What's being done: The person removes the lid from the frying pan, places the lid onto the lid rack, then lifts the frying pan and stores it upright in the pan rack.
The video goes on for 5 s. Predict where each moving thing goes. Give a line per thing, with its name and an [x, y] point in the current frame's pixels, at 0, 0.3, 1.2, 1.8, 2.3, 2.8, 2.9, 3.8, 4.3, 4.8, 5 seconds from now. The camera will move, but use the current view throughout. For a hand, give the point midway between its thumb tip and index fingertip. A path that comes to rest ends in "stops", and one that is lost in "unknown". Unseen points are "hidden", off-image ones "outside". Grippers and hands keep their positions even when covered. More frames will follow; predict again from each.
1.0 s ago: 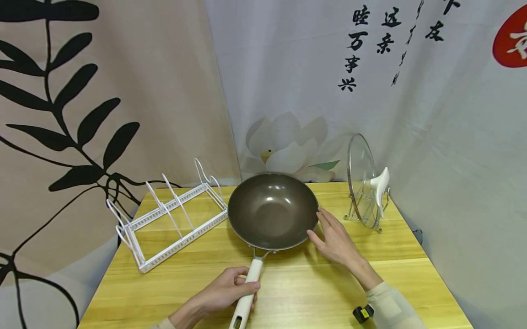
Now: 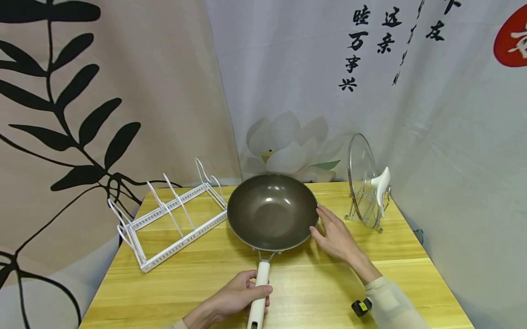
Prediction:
left hand: [266, 286] [268, 286] [274, 288] [280, 289] [286, 290] [289, 290] [289, 290] [295, 289] [293, 287] [284, 273] [282, 272]

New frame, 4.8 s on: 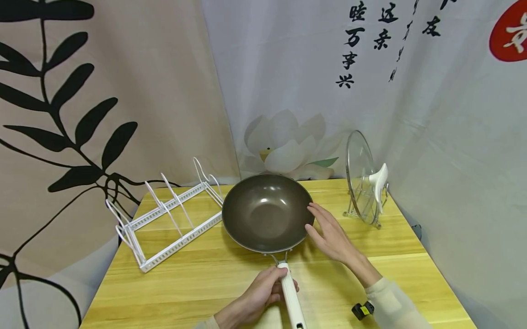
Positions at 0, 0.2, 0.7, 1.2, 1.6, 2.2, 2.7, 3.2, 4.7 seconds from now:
left hand: [283, 270] [282, 269] [279, 268] [279, 266] [281, 265] [282, 263] [283, 261] [284, 257] [287, 259]
right hand: [303, 215] [300, 219] [296, 236] [292, 260] [289, 277] [282, 292] [277, 299] [273, 301] [276, 308]

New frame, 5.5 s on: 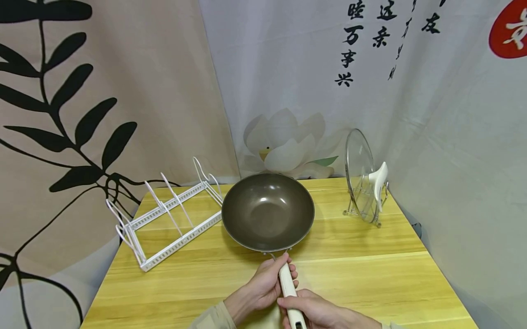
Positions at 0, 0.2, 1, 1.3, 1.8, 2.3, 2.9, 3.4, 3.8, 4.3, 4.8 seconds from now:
frying pan with white handle: [268, 213] [268, 213] [268, 212] [268, 213] [268, 213] [269, 212] [270, 211] [271, 207] [271, 202] [271, 198] [271, 195]
left hand: [286, 257] [286, 258] [286, 259] [286, 259] [286, 260] [285, 259] [287, 258] [288, 254] [287, 251] stops
right hand: [277, 305] [276, 305] [276, 306] [275, 309] [276, 311] [276, 311] [276, 306] [277, 304] [276, 299] [275, 295] [274, 292]

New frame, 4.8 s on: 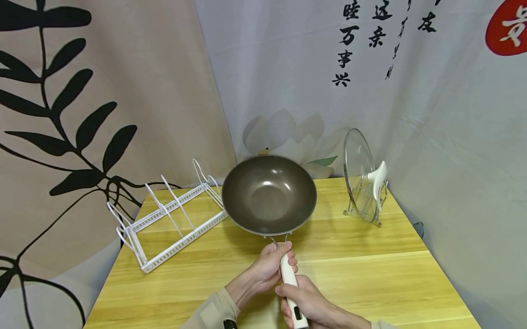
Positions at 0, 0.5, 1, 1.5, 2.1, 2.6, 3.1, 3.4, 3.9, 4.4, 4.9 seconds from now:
frying pan with white handle: [269, 196] [268, 193] [267, 189] [266, 186] [263, 182] [260, 180] [257, 179] [254, 177] [251, 175] [248, 171] [243, 169]
left hand: [286, 247] [285, 245] [283, 243] [282, 241] [281, 238] [279, 237] [277, 237] [275, 236] [273, 234] [272, 232] [269, 231]
right hand: [273, 293] [270, 290] [268, 288] [268, 288] [266, 285] [266, 282] [264, 282] [262, 281] stops

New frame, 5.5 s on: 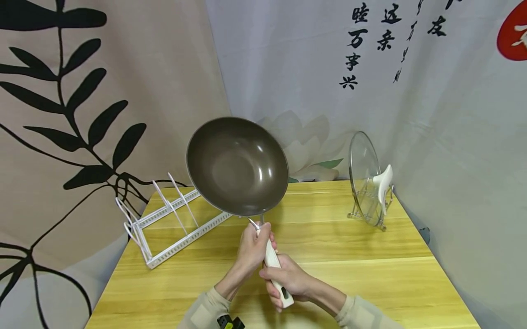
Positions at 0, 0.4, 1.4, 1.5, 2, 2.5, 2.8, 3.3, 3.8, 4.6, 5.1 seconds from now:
frying pan with white handle: [238, 167] [232, 167] [223, 163] [222, 163] [216, 161] [210, 159] [207, 159] [202, 159] [196, 158] [189, 157] [184, 156]
left hand: [266, 228] [263, 227] [256, 226] [256, 226] [252, 224] [247, 223] [245, 223] [242, 223] [238, 221] [231, 219] [228, 219]
right hand: [258, 277] [256, 277] [252, 275] [252, 275] [248, 274] [245, 274] [244, 274] [241, 273] [238, 272] [233, 270] [230, 269]

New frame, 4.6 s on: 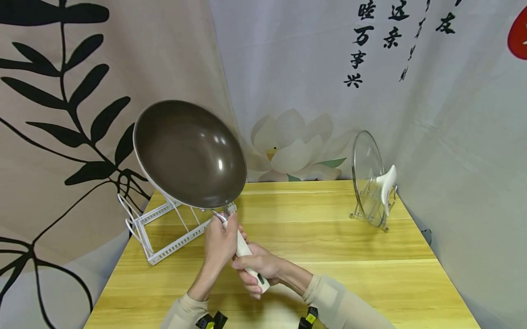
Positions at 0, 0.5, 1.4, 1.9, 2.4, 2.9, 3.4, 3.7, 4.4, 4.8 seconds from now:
frying pan with white handle: [190, 155] [186, 154] [177, 153] [173, 154] [170, 154] [168, 154] [164, 153] [163, 153] [167, 153] [169, 154]
left hand: [232, 218] [229, 218] [221, 218] [219, 217] stops
right hand: [233, 269] [230, 268] [226, 268] [224, 267] [224, 265] [224, 264] [224, 262] [224, 261] [229, 256] [233, 254]

